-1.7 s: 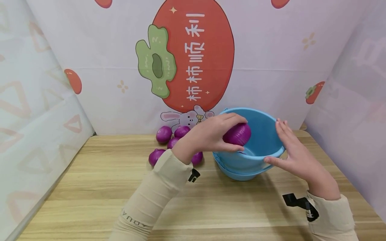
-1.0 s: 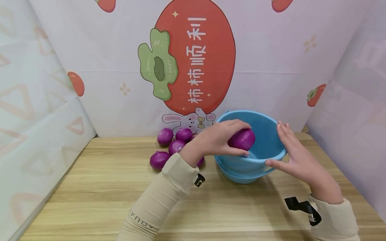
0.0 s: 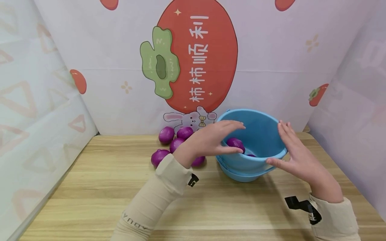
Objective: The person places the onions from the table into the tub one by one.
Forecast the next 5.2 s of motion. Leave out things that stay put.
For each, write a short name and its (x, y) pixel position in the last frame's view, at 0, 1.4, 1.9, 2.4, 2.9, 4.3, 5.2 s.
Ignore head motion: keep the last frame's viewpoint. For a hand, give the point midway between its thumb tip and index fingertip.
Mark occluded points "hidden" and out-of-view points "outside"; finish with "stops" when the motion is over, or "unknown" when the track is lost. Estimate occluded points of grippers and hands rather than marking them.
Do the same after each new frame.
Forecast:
left hand: (243, 141) (223, 136) (214, 138) (203, 137) unknown

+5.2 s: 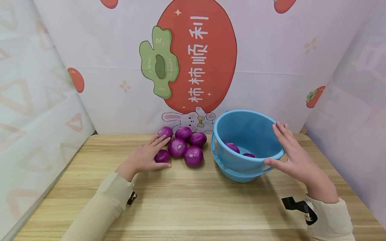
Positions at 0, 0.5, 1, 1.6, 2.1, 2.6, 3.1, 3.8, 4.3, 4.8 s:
left hand: (170, 152) (170, 155) (168, 156) (165, 159) (165, 161) (164, 161) (164, 162) (163, 162) (164, 161) (164, 159)

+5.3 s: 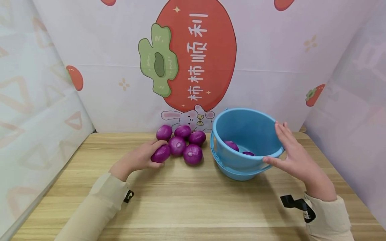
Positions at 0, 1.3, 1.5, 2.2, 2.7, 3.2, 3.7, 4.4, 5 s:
purple onion: (160, 153) (163, 151) (163, 151) (165, 149) (164, 147) (164, 143) (165, 139) (175, 137) (183, 136)
left hand: (165, 156) (168, 154) (168, 153) (170, 152) (169, 149) (169, 145) (169, 141) (181, 140) (189, 139)

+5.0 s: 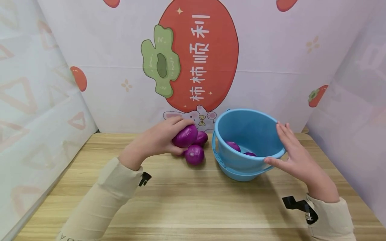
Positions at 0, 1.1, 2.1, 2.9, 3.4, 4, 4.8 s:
purple onion: (185, 136) (208, 132) (232, 132) (241, 132) (243, 133) (252, 154) (252, 154)
left hand: (191, 139) (214, 135) (238, 136) (248, 135) (251, 136) stops

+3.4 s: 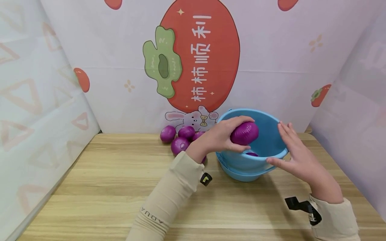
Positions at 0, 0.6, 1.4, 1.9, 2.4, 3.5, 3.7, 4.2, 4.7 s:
purple onion: (245, 133) (254, 154) stops
left hand: (252, 137) (253, 138) (252, 138) (246, 138) (235, 138) unknown

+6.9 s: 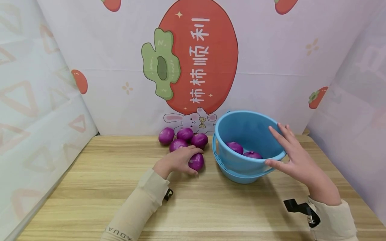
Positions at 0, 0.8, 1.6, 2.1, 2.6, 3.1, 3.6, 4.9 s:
purple onion: (195, 161) (195, 158) (194, 153) (192, 150) (190, 148) (189, 146) (189, 146) (198, 142)
left hand: (201, 164) (201, 160) (201, 154) (199, 151) (197, 150) (196, 149) (197, 148) (206, 144)

